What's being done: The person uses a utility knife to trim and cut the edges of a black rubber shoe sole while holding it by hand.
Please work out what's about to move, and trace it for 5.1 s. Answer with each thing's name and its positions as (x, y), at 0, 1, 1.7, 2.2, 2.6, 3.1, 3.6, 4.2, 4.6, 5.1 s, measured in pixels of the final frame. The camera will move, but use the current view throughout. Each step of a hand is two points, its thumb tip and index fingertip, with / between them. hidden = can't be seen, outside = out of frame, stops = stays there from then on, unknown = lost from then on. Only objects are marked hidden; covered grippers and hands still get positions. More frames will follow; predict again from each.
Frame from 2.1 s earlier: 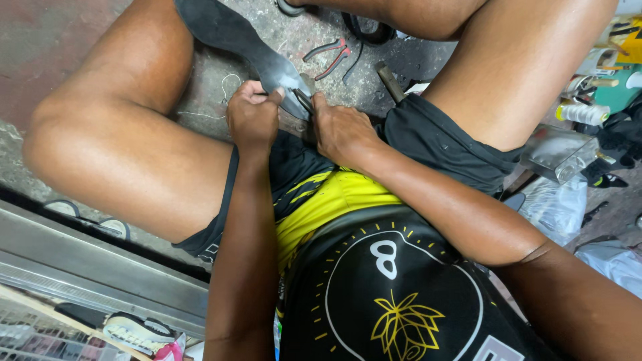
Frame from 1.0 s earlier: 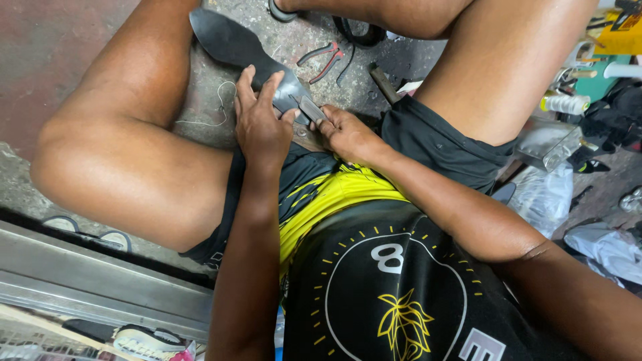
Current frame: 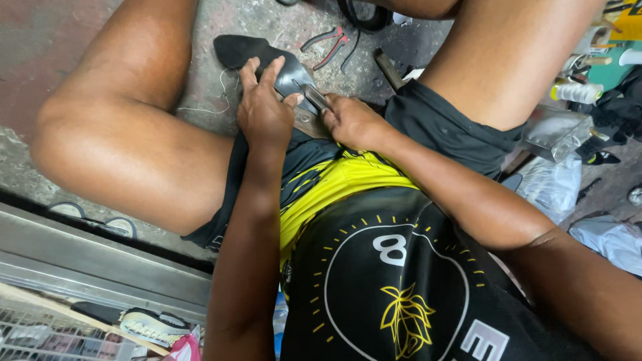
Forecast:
black rubber sole piece: (267, 58) (267, 55) (267, 51) (268, 54) (282, 52) (317, 56) (402, 51) (486, 2) outside outside
metal utility knife: (317, 99) (312, 94) (310, 87) (314, 94) (354, 64) (383, 39) (466, 45) (535, 48) (547, 33) (595, 29)
left hand: (301, 101)/(279, 60) (300, 100)/(275, 58) (298, 98)/(275, 58) (302, 98)/(276, 59) (292, 83)/(277, 45) (335, 112)/(278, 38) (405, 98)/(369, 19) (437, 39)/(449, 28) (442, 5)/(460, 6) (529, 9)/(526, 16)
right hand: (328, 119)/(325, 113) (319, 107)/(327, 101) (319, 111)/(327, 99) (331, 124)/(335, 103) (345, 89)/(349, 73) (345, 94)/(364, 69) (419, 96)/(442, 81) (472, 85)/(504, 76) (477, 72)/(511, 60) (536, 63)/(575, 26)

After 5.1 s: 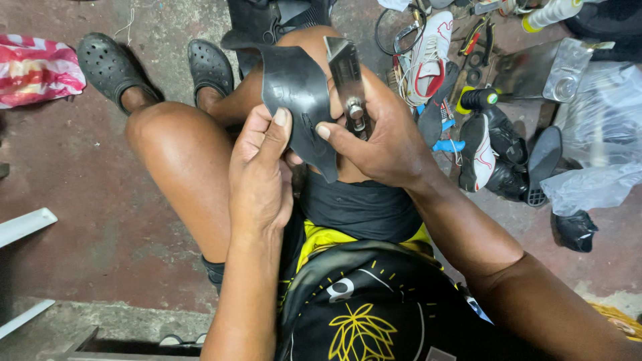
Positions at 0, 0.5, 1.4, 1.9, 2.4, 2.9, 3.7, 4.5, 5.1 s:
black rubber sole piece: (295, 82) (294, 70) (270, 88) (271, 99) (261, 105) (262, 109) (246, 89) (213, 108) (216, 107)
metal utility knife: (348, 86) (346, 86) (345, 74) (343, 70) (332, 86) (340, 85) (347, 148) (293, 172) (288, 167)
left hand: (283, 112)/(293, 109) (286, 106)/(299, 95) (286, 136)/(288, 101) (305, 155)/(281, 107) (320, 162)/(295, 116) (329, 162)/(299, 113) (186, 131)/(285, 96) (182, 158)/(263, 118) (186, 140)/(262, 113)
right hand: (323, 132)/(330, 96) (312, 130)/(331, 110) (309, 125)/(331, 107) (315, 126)/(326, 103) (326, 131)/(329, 116) (325, 131)/(341, 121) (307, 184)/(336, 174) (307, 188)/(316, 185) (306, 184)/(307, 180)

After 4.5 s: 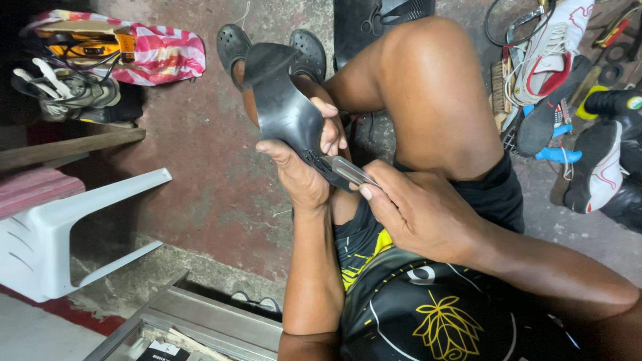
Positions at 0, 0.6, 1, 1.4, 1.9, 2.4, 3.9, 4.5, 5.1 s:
black rubber sole piece: (285, 106) (288, 105) (293, 98) (293, 94) (294, 96) (304, 90) (325, 91) (312, 90) (312, 93)
metal utility knife: (353, 173) (348, 166) (352, 166) (354, 171) (348, 169) (358, 159) (361, 166) (362, 160) (365, 165)
left hand: (254, 153)/(330, 116) (259, 136)/(329, 110) (260, 132)/(332, 110) (252, 123)/(329, 106) (251, 118)/(329, 113) (265, 104)/(338, 101) (281, 93)/(349, 114) (276, 106)/(348, 108) (274, 109)/(348, 107)
right hand: (365, 191)/(374, 189) (365, 186)/(367, 180) (366, 186)/(369, 182) (366, 191)/(371, 185) (363, 186)/(363, 176) (373, 178)/(372, 173) (377, 184)/(379, 182) (376, 179)/(377, 176) (380, 184)/(399, 183)

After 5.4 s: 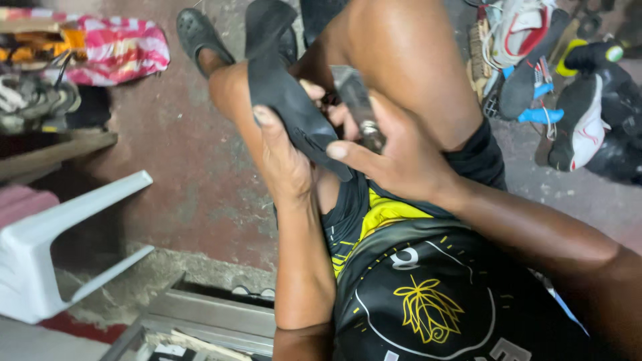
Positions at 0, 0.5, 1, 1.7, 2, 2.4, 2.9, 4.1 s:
black rubber sole piece: (281, 92) (307, 93) (316, 79) (330, 84) (331, 79) (326, 88) (323, 91) (344, 70)
metal utility knife: (358, 108) (368, 90) (378, 81) (397, 59) (404, 66) (421, 81) (412, 83) (407, 65)
left hand: (250, 113)/(304, 89) (327, 136)/(325, 115) (321, 130)/(335, 109) (342, 135)/(351, 115) (347, 128)/(346, 114) (340, 123)/(334, 110) (340, 127)/(333, 115) (354, 120)/(346, 117)
right hand: (333, 150)/(344, 132) (340, 126)/(354, 114) (350, 123)/(359, 104) (363, 115)/(378, 95) (375, 116)/(393, 96) (391, 124)/(398, 98) (380, 128)/(390, 99) (378, 116)/(387, 90)

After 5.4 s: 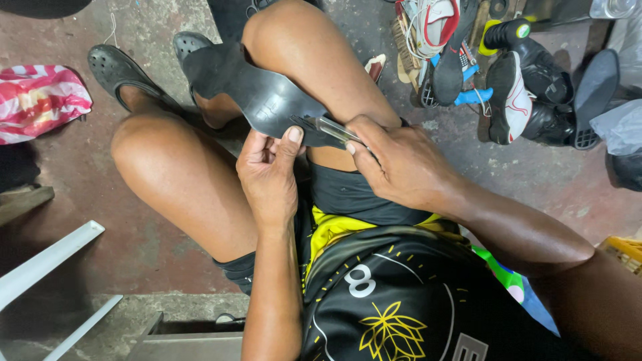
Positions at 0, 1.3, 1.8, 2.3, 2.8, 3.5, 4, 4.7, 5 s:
black rubber sole piece: (259, 95) (270, 88) (214, 169) (227, 195) (230, 194) (228, 194) (226, 192) (239, 192) (220, 177)
metal utility knife: (339, 131) (342, 129) (263, 180) (263, 189) (262, 189) (243, 174) (242, 171) (232, 188) (230, 188)
left hand: (298, 129)/(291, 117) (306, 120)/(307, 123) (234, 182)/(238, 193) (253, 206)/(217, 207) (261, 204)/(223, 192) (258, 203)/(221, 192) (227, 203)/(212, 196) (235, 186)/(234, 189) (239, 186)/(239, 190)
right hand: (352, 149)/(352, 133) (363, 151)/(371, 138) (280, 186)/(280, 176) (278, 196)/(277, 185) (274, 196)/(278, 184) (249, 181)/(257, 185) (257, 170)/(251, 180) (240, 182)/(248, 177) (241, 196)/(247, 185)

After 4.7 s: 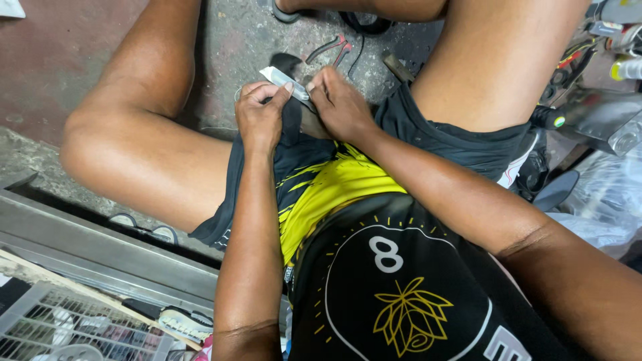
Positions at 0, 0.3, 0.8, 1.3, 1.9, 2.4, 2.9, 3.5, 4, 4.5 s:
black rubber sole piece: (287, 96) (280, 66) (281, 67) (282, 66) (286, 67) (287, 67) (287, 68) (292, 84) (280, 68) (290, 73)
metal utility knife: (289, 85) (288, 84) (286, 84) (285, 81) (289, 83) (287, 78) (287, 77) (301, 66) (308, 50) (331, 68)
left hand: (290, 87)/(282, 90) (292, 89)/(286, 94) (294, 90)/(286, 95) (293, 92)/(286, 97) (293, 88)/(285, 94) (294, 86)/(288, 91) (294, 87)/(287, 92) (285, 83)/(288, 82) (298, 103)/(267, 69) (318, 119)/(289, 73)
right hand: (313, 83)/(317, 86) (302, 98)/(313, 92) (304, 104)/(309, 93) (302, 111)/(304, 91) (309, 99)/(322, 98) (306, 98)/(308, 85) (307, 99)/(311, 86) (309, 90)/(318, 74) (306, 77)/(312, 67) (336, 85)/(342, 73)

